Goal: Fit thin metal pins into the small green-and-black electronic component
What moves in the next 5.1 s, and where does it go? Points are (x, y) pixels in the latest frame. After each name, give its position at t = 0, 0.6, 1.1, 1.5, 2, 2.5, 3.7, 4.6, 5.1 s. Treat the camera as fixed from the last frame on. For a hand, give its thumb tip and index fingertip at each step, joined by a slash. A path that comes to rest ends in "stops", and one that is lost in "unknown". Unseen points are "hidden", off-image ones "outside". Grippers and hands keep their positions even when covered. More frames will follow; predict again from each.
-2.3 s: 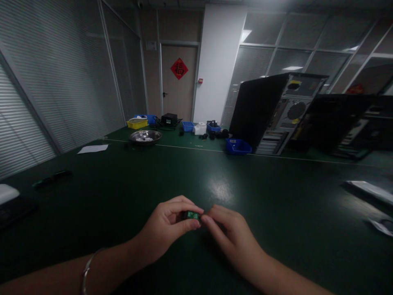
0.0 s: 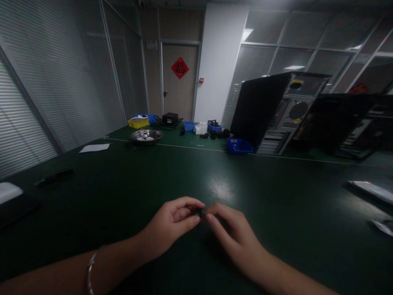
small green-and-black electronic component: (198, 211) (196, 207) (197, 212) (196, 211) (197, 210) (195, 212) (198, 238) (195, 227) (201, 218)
small screwdriver with thin metal shaft: (205, 215) (203, 215) (205, 211) (205, 211) (205, 212) hidden (205, 223) (205, 232) (218, 220)
left hand: (202, 222)/(205, 208) (196, 206)/(194, 202) (197, 214)/(202, 207) (198, 216)/(203, 207) (198, 216)/(202, 206) (195, 207)/(199, 207) (203, 267)/(197, 246) (196, 239)/(201, 231) (202, 230)/(205, 211)
right hand: (208, 217)/(204, 225) (206, 218)/(206, 230) (207, 215)/(208, 228) (206, 214)/(209, 227) (206, 216)/(207, 229) (210, 209)/(211, 226) (218, 241)/(198, 229) (211, 253)/(194, 207) (212, 233)/(211, 191)

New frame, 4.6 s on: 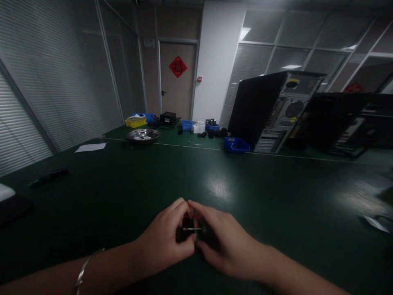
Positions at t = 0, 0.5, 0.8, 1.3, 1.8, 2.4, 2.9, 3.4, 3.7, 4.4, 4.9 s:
small green-and-black electronic component: (189, 225) (195, 215) (195, 217) (197, 217) (198, 220) (195, 216) (195, 213) (198, 212) (197, 210) (193, 209) (192, 210)
small screwdriver with thin metal shaft: (199, 229) (212, 217) (211, 216) (210, 221) (209, 223) (210, 212) (205, 210) (209, 211) (203, 207) (203, 209) (202, 210)
left hand: (191, 236)/(196, 228) (196, 227)/(199, 208) (197, 231)/(201, 212) (202, 236)/(204, 211) (200, 229)/(205, 215) (196, 229)/(197, 203) (197, 219)/(196, 202) (201, 221)/(199, 209) (199, 216)/(200, 208) (200, 219)/(204, 204) (198, 217)/(205, 207)
right hand: (205, 249)/(189, 205) (206, 229)/(205, 188) (204, 228)/(200, 191) (205, 231)/(197, 200) (204, 234)/(192, 208) (206, 222)/(198, 201) (205, 216)/(200, 200) (211, 207)/(207, 223) (207, 209)/(207, 220) (205, 211)/(208, 226) (205, 213)/(206, 224)

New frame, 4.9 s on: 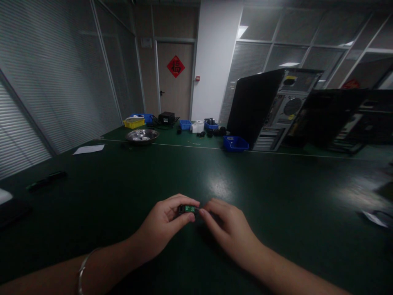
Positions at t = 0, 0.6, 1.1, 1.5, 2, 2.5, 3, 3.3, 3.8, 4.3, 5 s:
left hand: (194, 217)/(201, 207) (196, 216)/(201, 206) (196, 215)/(201, 205) (196, 218)/(202, 208) (195, 216)/(200, 206) (197, 216)/(201, 207) (195, 214)/(199, 202) (198, 229)/(205, 208) (193, 214)/(197, 199) (193, 214)/(196, 208) (194, 216)/(196, 207)

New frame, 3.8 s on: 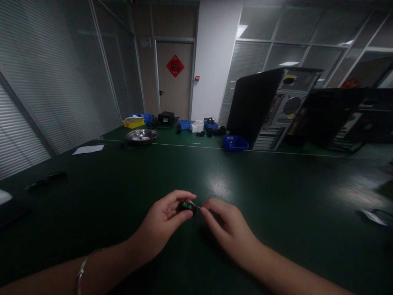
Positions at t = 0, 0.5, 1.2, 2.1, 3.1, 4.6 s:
small green-and-black electronic component: (188, 206) (186, 207) (190, 210) hidden (192, 228) (190, 216)
small screwdriver with thin metal shaft: (200, 207) (199, 209) (200, 210) (202, 205) (202, 219) (210, 223)
left hand: (192, 214)/(196, 198) (192, 214)/(195, 208) (193, 215)/(195, 207) (201, 251)/(207, 249) (193, 240)/(197, 227) (197, 235)/(197, 212)
right hand: (202, 211)/(201, 222) (201, 213)/(202, 223) (202, 213)/(201, 225) (204, 209)/(203, 221) (207, 232)/(201, 227) (201, 228)/(205, 225)

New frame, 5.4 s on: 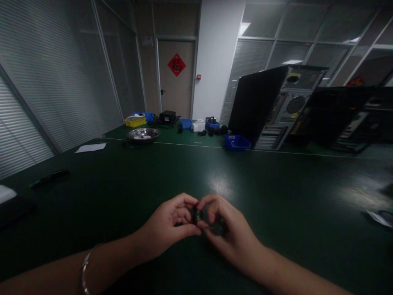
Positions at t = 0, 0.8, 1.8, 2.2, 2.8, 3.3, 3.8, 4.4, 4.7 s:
small green-and-black electronic component: (197, 216) (200, 217) (197, 220) (196, 210) (195, 206) stops
small screwdriver with thin metal shaft: (217, 226) (218, 231) (221, 221) (218, 214) (208, 210) (202, 209) stops
left hand: (202, 234)/(202, 210) (204, 225)/(202, 213) (200, 221)/(204, 211) (195, 209)/(202, 203) (190, 201)/(200, 203) (198, 210)/(198, 199) (198, 210)/(199, 202) (200, 213)/(201, 205) (199, 209)/(201, 201)
right hand: (206, 228)/(211, 227) (206, 233)/(211, 230) (208, 218)/(213, 221) (205, 214)/(207, 213) (209, 208)/(206, 218) (205, 214)/(202, 223) (207, 211)/(204, 220) (206, 211)/(201, 219) (207, 211)/(202, 219)

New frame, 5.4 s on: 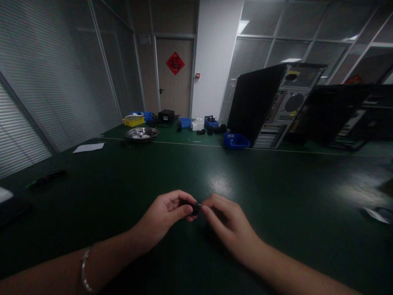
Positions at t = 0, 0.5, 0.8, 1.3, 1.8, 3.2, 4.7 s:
left hand: (195, 207)/(196, 203) (195, 209)/(199, 203) (189, 196)/(196, 195) (189, 195)/(196, 198) (191, 202)/(193, 195) (190, 205)/(191, 202) (191, 201)/(193, 201)

